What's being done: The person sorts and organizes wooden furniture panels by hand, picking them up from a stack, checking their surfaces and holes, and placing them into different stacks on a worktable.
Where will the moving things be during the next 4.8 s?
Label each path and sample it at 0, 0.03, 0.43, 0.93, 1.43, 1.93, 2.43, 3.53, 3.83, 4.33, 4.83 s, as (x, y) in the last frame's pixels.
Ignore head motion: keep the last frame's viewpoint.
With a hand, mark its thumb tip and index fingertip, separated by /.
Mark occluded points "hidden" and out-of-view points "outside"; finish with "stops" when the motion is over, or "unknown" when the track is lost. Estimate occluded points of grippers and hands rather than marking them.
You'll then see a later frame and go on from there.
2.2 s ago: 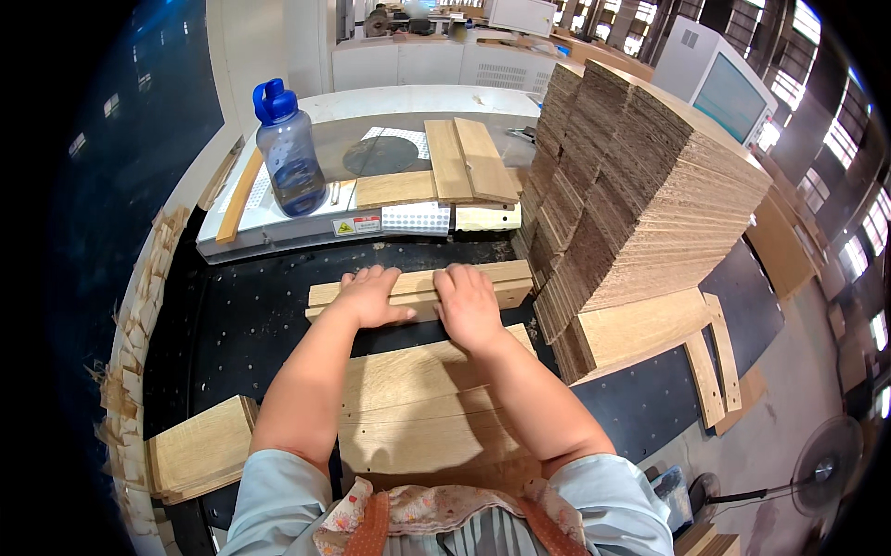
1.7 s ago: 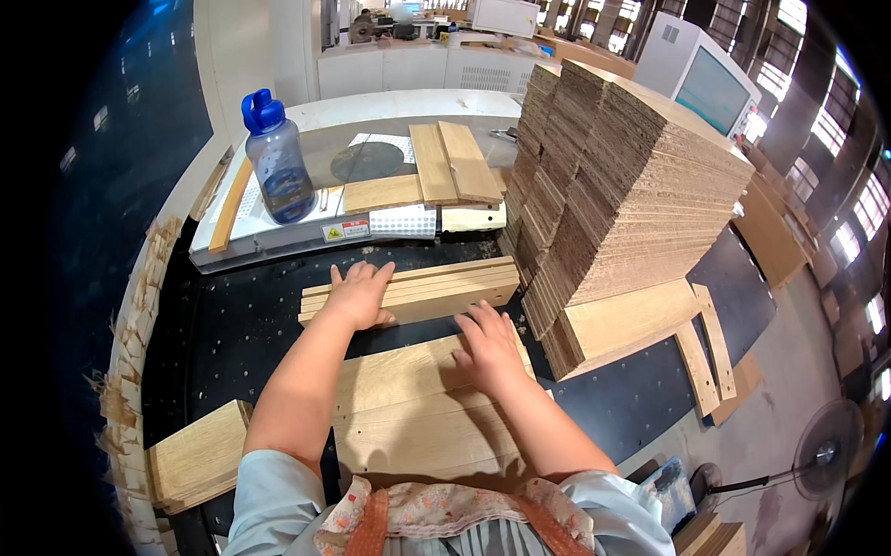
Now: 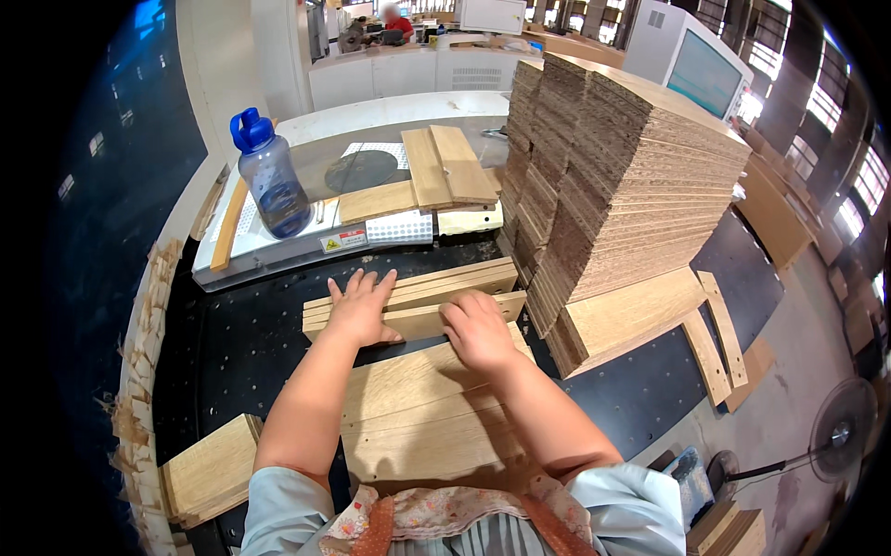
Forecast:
bundle of drilled wooden panels: (429, 410) (429, 410) (436, 398) (437, 412) (438, 401) (452, 436) (463, 483) (441, 453) (435, 443) stops
left hand: (396, 343)/(390, 272) (396, 343)/(390, 272) (363, 390)/(335, 346) (351, 415)/(330, 388) (330, 417)/(320, 398) (343, 457)/(334, 433) (340, 504)/(333, 480) (348, 478)/(326, 435) (389, 468)/(374, 415) stops
right hand: (450, 327)/(445, 311) (453, 330)/(449, 313) (516, 361)/(525, 336) (532, 373)/(541, 356) (541, 377)/(546, 362) (547, 401)/(558, 386) (564, 452)/(574, 432) (532, 430)/(544, 378) (490, 442)/(472, 399) (500, 454)/(471, 427) (501, 458)/(472, 434)

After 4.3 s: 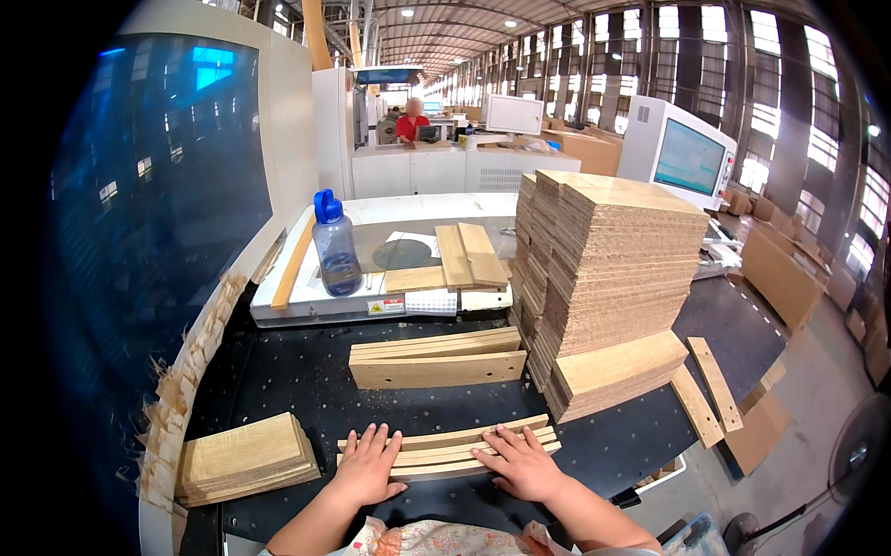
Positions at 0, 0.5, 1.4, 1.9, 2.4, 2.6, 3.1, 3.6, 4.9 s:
bundle of drilled wooden panels: (445, 450) (446, 450) (447, 449) (448, 451) (446, 453) (447, 452) (446, 451) (445, 461) (449, 493)
left hand: (403, 488)/(396, 434) (403, 488)/(395, 434) (399, 491)/(411, 459) (396, 495)/(415, 461) (395, 501)/(413, 464) (392, 498)/(406, 465) (387, 493)/(404, 465) (382, 493)/(399, 473) (376, 519)/(395, 507)
right hand: (500, 480)/(476, 449) (500, 483)/(476, 455) (501, 485)/(482, 453) (503, 489)/(484, 459) (505, 490)/(489, 468) (510, 482)/(501, 469) (521, 480)/(508, 469) (521, 490)/(511, 479) (534, 518)/(530, 511)

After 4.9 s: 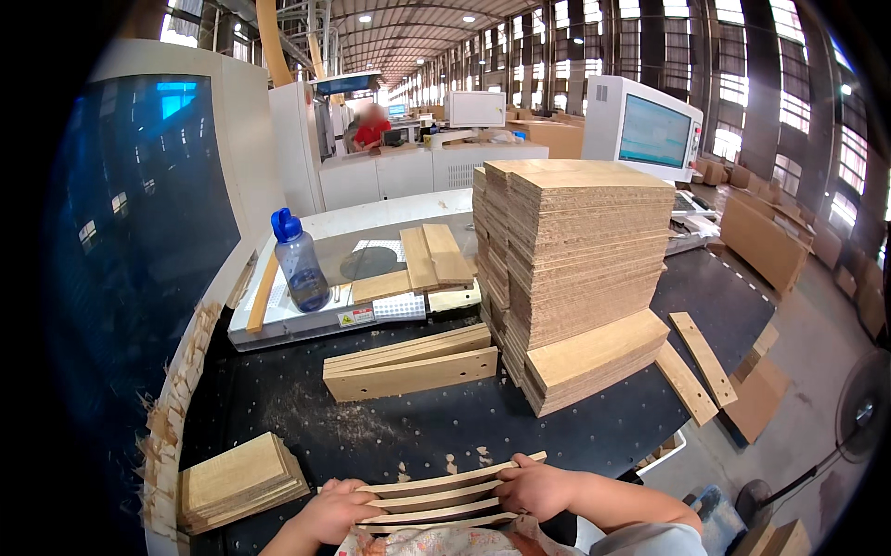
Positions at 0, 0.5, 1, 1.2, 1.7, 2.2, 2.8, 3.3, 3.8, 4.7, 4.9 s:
bundle of drilled wooden panels: (434, 498) (439, 494) (448, 494) (448, 488) (450, 488) (454, 500) (422, 452) (439, 491) (445, 489) (408, 478) (379, 397)
left hand: (367, 529)/(384, 515) (365, 527)/(387, 511) (384, 526)/(403, 510) (384, 523)/(402, 508) (382, 519)/(401, 509) (388, 532)/(409, 526) (374, 491)/(376, 470) (392, 532)/(397, 509) (410, 528)/(422, 502) (355, 499)/(341, 467) (332, 469)/(279, 407)
right hand: (523, 516)/(518, 509) (529, 515)/(528, 509) (527, 516)/(529, 508) (530, 514)/(533, 507) (532, 512)/(528, 503) (536, 522)/(534, 515) (501, 476)/(509, 466) (515, 511)/(519, 502) (510, 514)/(502, 505) (440, 501)/(435, 467) (428, 471)/(435, 415)

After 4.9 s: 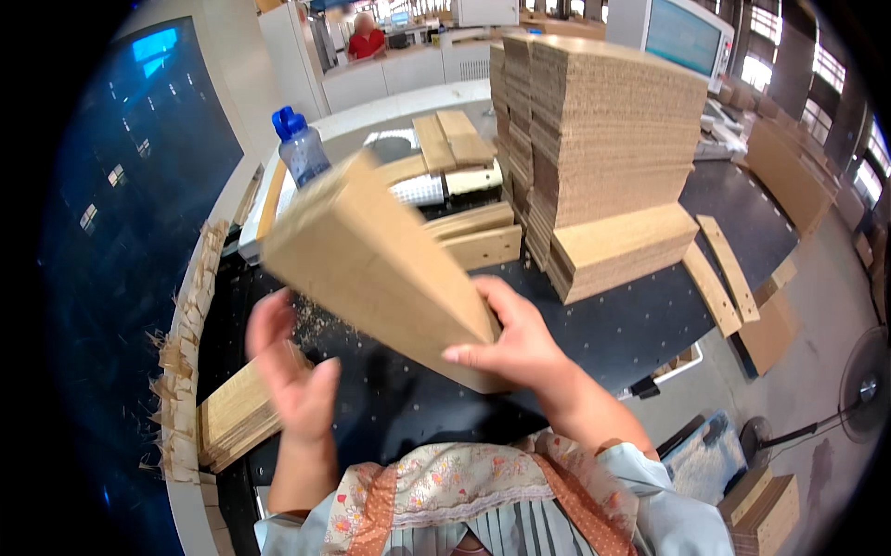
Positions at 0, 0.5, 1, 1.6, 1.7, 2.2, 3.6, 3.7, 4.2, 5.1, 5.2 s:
bundle of drilled wooden panels: (390, 278) (407, 286) (410, 293) (465, 324) (501, 323) (527, 215) (503, 261) (517, 313) (466, 311) (460, 381) (471, 385)
left hand: (338, 367)/(277, 304) (423, 366)/(411, 320) (428, 355)/(415, 308) (225, 340)/(221, 302) (236, 347)/(227, 303) (490, 334)/(474, 280) (494, 335)/(468, 286) (469, 322)/(446, 283) (438, 311)/(451, 313) (435, 412)/(447, 349) (447, 418)/(454, 360)
right hand: (447, 361)/(453, 295) (445, 367)/(456, 302) (447, 372)/(464, 312) (500, 351)/(508, 296) (517, 343)/(518, 299) (439, 355)/(426, 330) (483, 342)/(504, 290) (515, 327)/(511, 284) (518, 363)/(482, 337) (625, 330)/(629, 322) (622, 339)/(627, 330)

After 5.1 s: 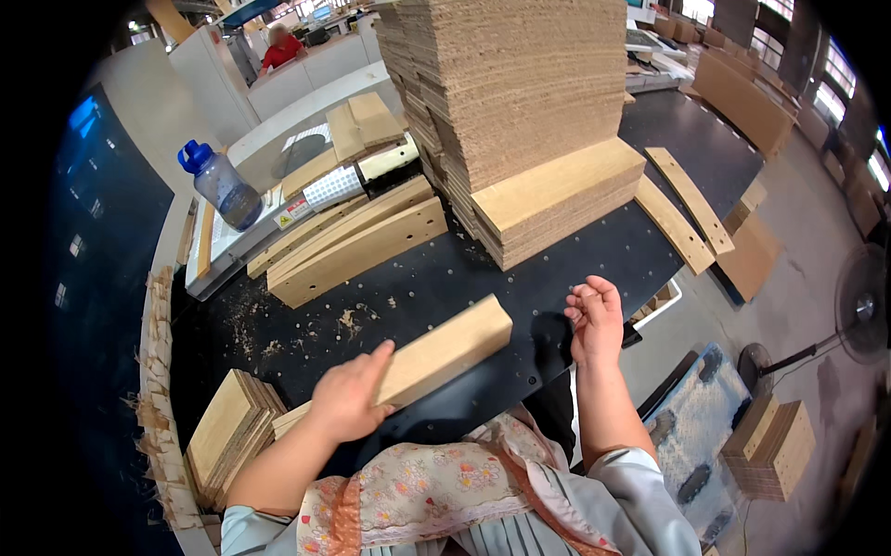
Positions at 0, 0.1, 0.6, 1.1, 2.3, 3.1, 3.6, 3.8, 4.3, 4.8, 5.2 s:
bundle of drilled wooden panels: (406, 375) (419, 378) (427, 357) (423, 354) (421, 358) (417, 353) (419, 313) (333, 256) (322, 295) (400, 251) (636, 259)
left hand: (388, 411)/(385, 344) (404, 414)/(395, 354) (396, 389)/(388, 342) (397, 383)/(393, 337) (396, 385)/(389, 335) (406, 390)/(388, 344) (387, 373)/(361, 326) (360, 348)/(330, 291) (383, 369)/(351, 320) (430, 315)/(412, 274) (596, 340)/(589, 300)
right hand: (581, 289)/(585, 280) (579, 300)/(583, 289) (496, 375)/(494, 369) (490, 375)/(477, 361) (491, 358)/(491, 355) (499, 368)/(451, 375) (513, 371)/(473, 361) (440, 376)/(451, 320) (420, 369)/(424, 315) (476, 343)/(486, 315) (652, 335)/(637, 323)

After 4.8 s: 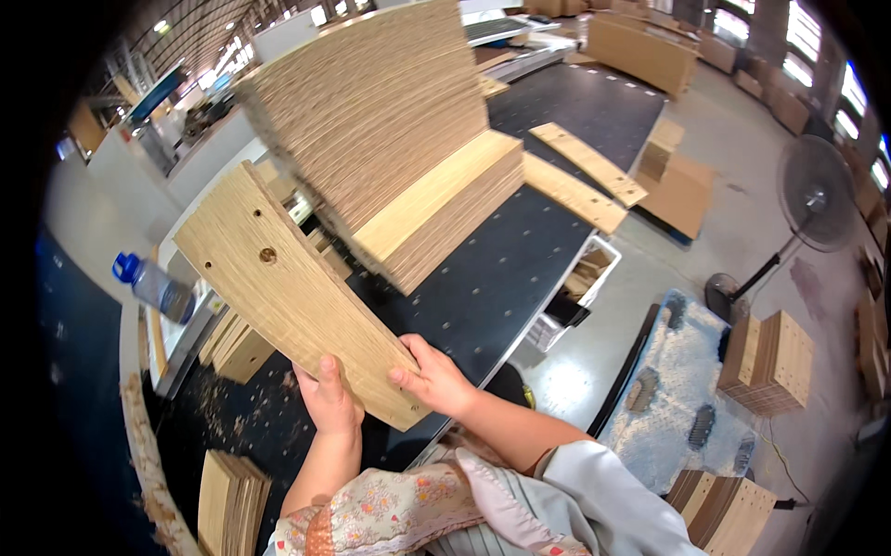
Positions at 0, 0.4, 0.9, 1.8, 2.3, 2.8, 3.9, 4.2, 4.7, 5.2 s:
bundle of drilled wooden panels: (306, 306) (535, 243) (615, 172) (591, 168) (606, 145) (601, 165) (587, 152) stops
bundle of drilled wooden panels: (241, 347) (241, 347) (241, 347) (241, 347) (241, 347) (241, 347) (241, 347) (241, 347) (232, 316) (237, 317)
left hand: (327, 359)/(313, 325) (509, 334)/(493, 297) (520, 359)/(528, 315) (524, 357)/(526, 331) (527, 347)/(529, 326) (528, 352)/(530, 329) (528, 353)/(533, 322) (511, 325)/(519, 309) (283, 331)/(251, 298) (281, 344)/(262, 324)
right hand: (388, 372)/(398, 342) (572, 310)/(557, 302) (649, 185)/(646, 203) (615, 161)/(627, 181) (636, 149)/(637, 166) (629, 160)/(637, 176) (599, 221)/(596, 222) (477, 364)/(467, 355) (354, 346)/(323, 315) (322, 297)/(302, 276)

